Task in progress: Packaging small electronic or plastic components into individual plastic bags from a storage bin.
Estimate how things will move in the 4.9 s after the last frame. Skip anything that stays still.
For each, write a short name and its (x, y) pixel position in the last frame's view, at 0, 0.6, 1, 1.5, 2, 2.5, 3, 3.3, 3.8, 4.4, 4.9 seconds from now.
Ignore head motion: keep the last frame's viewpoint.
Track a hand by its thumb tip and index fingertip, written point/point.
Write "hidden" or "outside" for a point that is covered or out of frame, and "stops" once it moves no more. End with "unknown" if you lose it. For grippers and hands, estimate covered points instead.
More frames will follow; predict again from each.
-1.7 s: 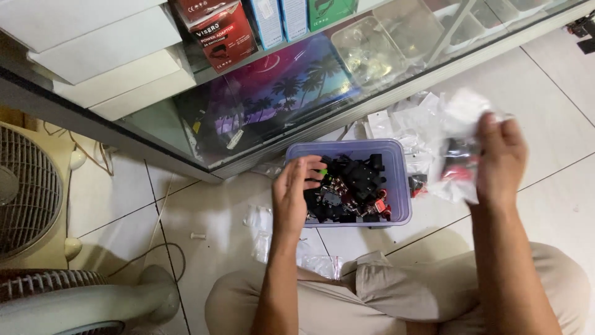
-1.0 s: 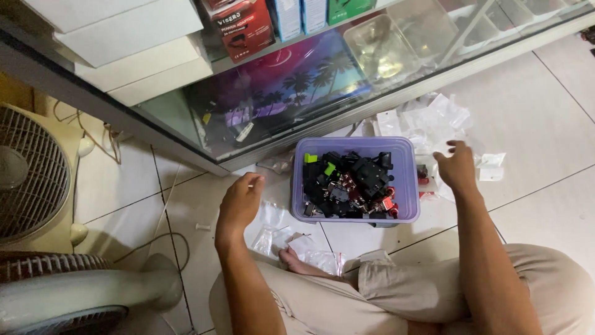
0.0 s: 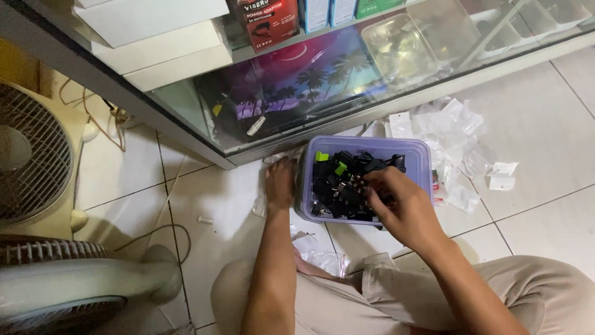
white zip bag with hang hole: (277, 166) (272, 175) (265, 199) (311, 208) (348, 171) (354, 201) (286, 188) stops
black plastic clamp holder: (380, 177) (380, 177) (380, 177) (380, 177) (380, 177) (380, 177) (380, 177) (383, 180) (396, 156) (408, 169) (393, 185)
left hand: (289, 173)/(294, 161) (254, 186)/(257, 187) (227, 186)/(234, 181) (272, 180)/(277, 169) (246, 152)/(255, 144) (363, 202)/(357, 159) (274, 150)/(273, 145) (271, 149)/(270, 144) stops
right hand: (367, 190)/(364, 180) (386, 191)/(383, 181) (370, 212)/(368, 181) (350, 222)/(341, 174) (414, 187)/(396, 195) (385, 195)/(376, 204) (398, 189)/(393, 162) (375, 195)/(377, 169) (407, 168)/(405, 159) (410, 172)/(400, 146) (389, 207)/(372, 168)

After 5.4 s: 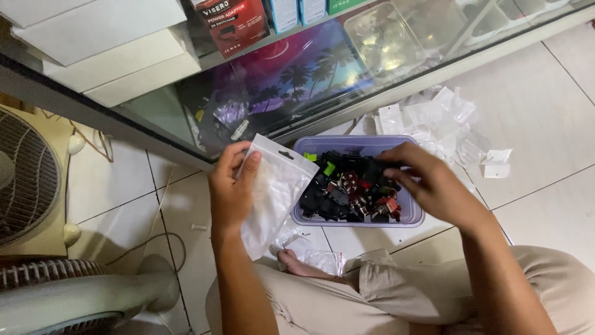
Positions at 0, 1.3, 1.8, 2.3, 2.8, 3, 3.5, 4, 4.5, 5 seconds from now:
white zip bag with hang hole: (274, 193) (302, 206) (328, 205) (298, 182) (300, 187) (298, 186) (310, 153) (297, 169) (293, 177) (285, 184)
black plastic clamp holder: (377, 169) (411, 202) (396, 213) (386, 201) (391, 218) (391, 216) (373, 207) (374, 204) (374, 210) (368, 209)
left hand: (255, 153)/(254, 147) (292, 165)/(298, 162) (332, 169)/(335, 165) (370, 173)/(354, 180) (357, 182)/(354, 179) (355, 185)/(352, 178) (356, 197)/(341, 196) (353, 189)/(338, 198) (353, 190)/(336, 205) (337, 205)/(318, 217)
right hand: (388, 173)/(378, 157) (376, 186)/(361, 181) (367, 206)/(359, 204) (354, 192)/(361, 203) (360, 186)/(365, 197) (362, 184)/(365, 194) (351, 202)/(351, 205) (353, 193)/(352, 203) (354, 189)/(353, 198) (354, 200)/(341, 190)

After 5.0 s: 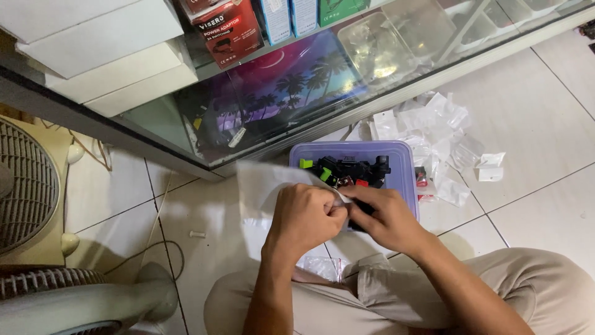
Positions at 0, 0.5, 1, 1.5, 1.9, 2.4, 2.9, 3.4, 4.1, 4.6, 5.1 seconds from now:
white zip bag with hang hole: (281, 188) (290, 177) (311, 196) (315, 193) (316, 195) (316, 197) (311, 195) (314, 194) (333, 147) (332, 159) (352, 170)
black plastic clamp holder: (363, 212) (364, 210) (391, 208) (408, 192) (380, 169) (370, 175) (367, 176) (350, 189) (342, 147) (325, 176) (356, 194)
left hand: (333, 209)/(313, 220) (337, 209)/(315, 222) (370, 232)/(355, 152) (355, 222)/(341, 155) (358, 221)/(340, 156) (367, 216)/(346, 154) (359, 219)/(350, 157) (367, 210)/(350, 155) (304, 169)/(303, 153) (314, 161)/(313, 164) (360, 170)/(350, 168)
right hand: (349, 203)/(337, 193) (345, 216)/(339, 199) (364, 192)/(374, 204) (417, 172)/(387, 166) (383, 176)/(388, 149) (372, 176)/(393, 174) (381, 164)/(387, 160) (360, 181)/(358, 176) (363, 145)/(356, 138) (339, 166)/(363, 71) (359, 181)/(359, 170)

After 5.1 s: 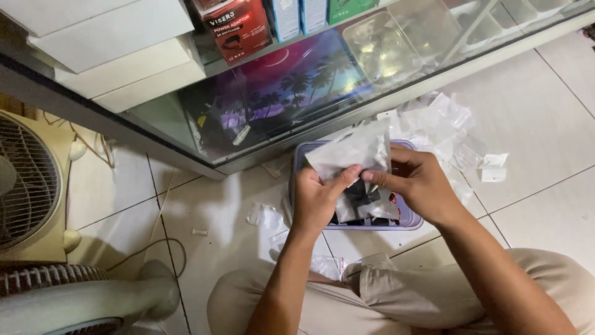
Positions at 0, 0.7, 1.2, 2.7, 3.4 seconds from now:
white zip bag with hang hole: (356, 169) (360, 171) (362, 184) (369, 194) (486, 152)
black plastic clamp holder: (360, 193) (354, 202) (351, 216) (360, 222) (465, 174)
left hand: (365, 169)/(355, 168) (354, 163)/(349, 162) (337, 162)/(345, 172) (339, 170)/(351, 179) (250, 183)/(256, 195)
right hand: (363, 180)/(363, 169) (364, 178)/(370, 167) (385, 166)/(387, 167) (383, 173)/(384, 191) (482, 138)/(488, 136)

